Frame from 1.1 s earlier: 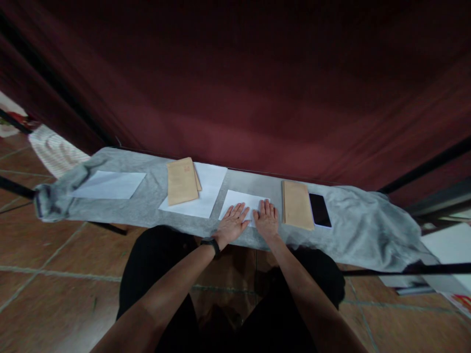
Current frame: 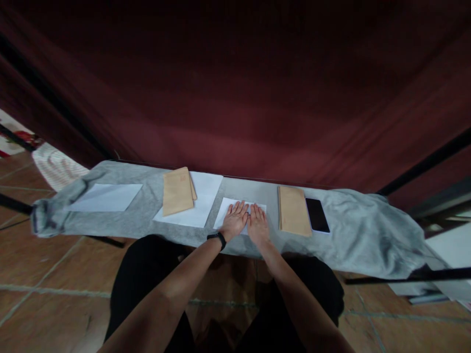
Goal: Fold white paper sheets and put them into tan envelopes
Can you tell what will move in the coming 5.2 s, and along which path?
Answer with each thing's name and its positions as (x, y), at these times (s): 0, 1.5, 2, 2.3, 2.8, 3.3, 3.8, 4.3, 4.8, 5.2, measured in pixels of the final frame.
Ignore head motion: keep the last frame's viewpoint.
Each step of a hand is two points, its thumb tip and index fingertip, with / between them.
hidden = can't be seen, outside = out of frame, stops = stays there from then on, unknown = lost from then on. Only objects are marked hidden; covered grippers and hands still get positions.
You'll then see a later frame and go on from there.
left hand: (246, 215)/(247, 206) (231, 221)/(228, 208) (246, 218)/(248, 208) (244, 216)/(241, 204) (242, 217)/(237, 205) (241, 217)/(238, 206) (236, 215)/(230, 204) (229, 219)/(224, 209) (245, 222)/(243, 211) (231, 218)/(227, 208)
right hand: (250, 218)/(251, 207) (256, 218)/(265, 209) (247, 222)/(246, 212) (251, 219)/(254, 208) (254, 218)/(261, 208) (248, 220)/(251, 209) (253, 219)/(259, 208) (256, 218)/(262, 208) (246, 225)/(247, 212) (254, 222)/(260, 211)

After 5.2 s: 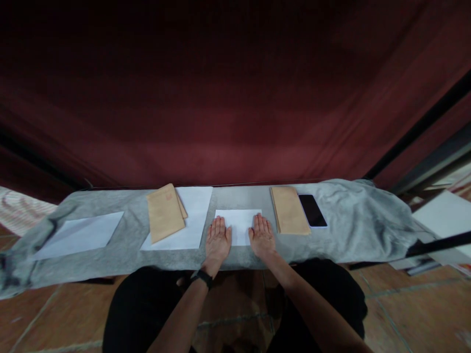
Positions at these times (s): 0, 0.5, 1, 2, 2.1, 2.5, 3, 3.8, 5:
folded white paper sheet: (238, 227) (237, 227) (237, 227) (236, 224) (236, 222) (246, 217) (239, 234) stops
left hand: (228, 230)/(222, 220) (243, 223)/(242, 212) (227, 231)/(221, 219) (240, 241)/(242, 228) (235, 235)/(239, 226) (233, 221)/(237, 219) (223, 249)/(234, 236) (222, 259)/(236, 244) (249, 233)/(252, 222)
right hand: (252, 230)/(256, 217) (249, 226)/(249, 215) (257, 222)/(261, 212) (253, 221)/(253, 223) (258, 217)/(254, 220) (260, 218)/(259, 207) (259, 232)/(248, 229) (249, 226)/(246, 215) (259, 259)/(247, 243)

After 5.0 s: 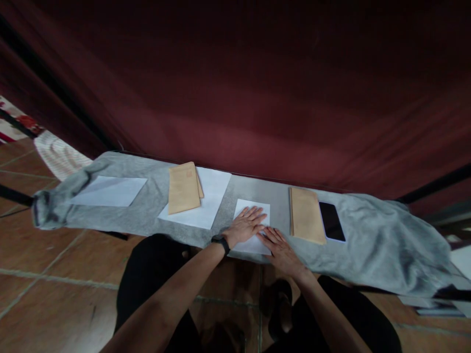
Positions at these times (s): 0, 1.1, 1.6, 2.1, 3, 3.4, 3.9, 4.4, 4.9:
folded white paper sheet: (251, 227) (252, 214) (252, 215) (252, 212) (253, 211) (251, 217) (254, 221) stops
left hand: (262, 227)/(266, 217) (234, 220)/(236, 223) (234, 219)/(234, 209) (251, 219)/(252, 205) (240, 219)/(244, 219) (240, 204)/(238, 201) (238, 217)/(243, 208) (246, 232)/(247, 216) (241, 232)/(236, 217)
right hand: (267, 254)/(257, 236) (268, 225)/(267, 225) (269, 224)/(272, 211) (256, 221)/(258, 209) (263, 227)/(259, 219) (271, 212)/(268, 215) (271, 215)/(270, 208) (252, 233)/(255, 218) (261, 237)/(268, 222)

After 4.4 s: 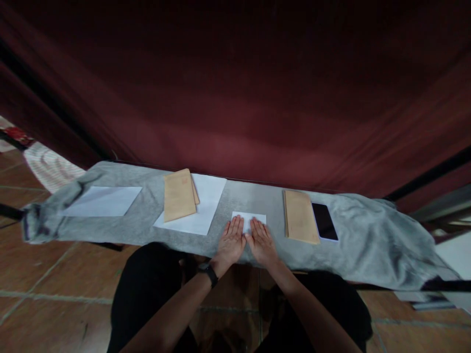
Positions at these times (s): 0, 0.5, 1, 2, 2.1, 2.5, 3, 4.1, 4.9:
left hand: (242, 236)/(242, 221) (237, 237)/(232, 222) (236, 237)/(232, 222) (260, 240)/(259, 222) (257, 240)/(255, 222) (249, 236)/(245, 219) (249, 236)/(246, 220) (249, 237)/(251, 222) (241, 228)/(238, 214)
right hand: (247, 237)/(250, 222) (257, 240)/(263, 225) (249, 234)/(251, 221) (257, 237)/(256, 220) (256, 237)/(255, 220) (258, 236)/(259, 222) (256, 232)/(258, 218) (259, 233)/(262, 219) (254, 230)/(259, 217)

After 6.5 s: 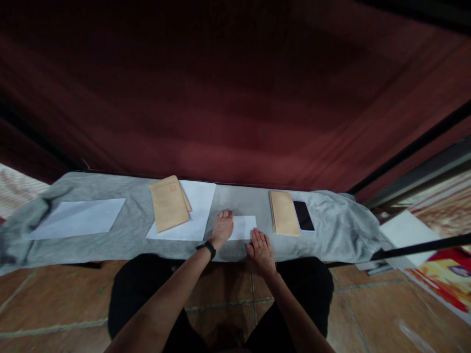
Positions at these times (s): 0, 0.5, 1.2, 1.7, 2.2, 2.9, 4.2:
left hand: (231, 223)/(234, 215) (232, 212)/(234, 215) (224, 230)/(226, 216) (240, 248)/(242, 233) (238, 256)/(238, 240) (231, 241)/(228, 225) (229, 234)/(226, 220)
right hand: (250, 245)/(252, 231) (245, 237)/(243, 227) (254, 238)/(254, 229) (246, 245)/(246, 232) (240, 239)/(238, 227) (246, 237)/(248, 224) (245, 238)/(246, 224)

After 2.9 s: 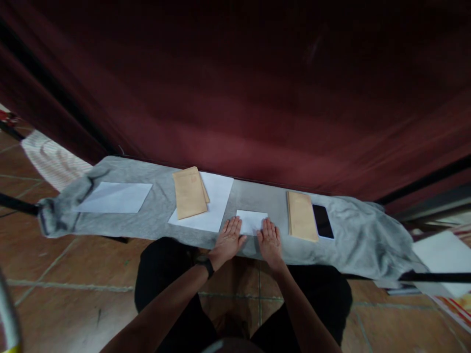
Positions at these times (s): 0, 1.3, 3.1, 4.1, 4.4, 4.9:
right hand: (261, 234)/(264, 222) (260, 235)/(262, 222) (251, 236)/(253, 223) (255, 238)/(253, 225) (258, 238)/(263, 225) (261, 238)/(264, 225)

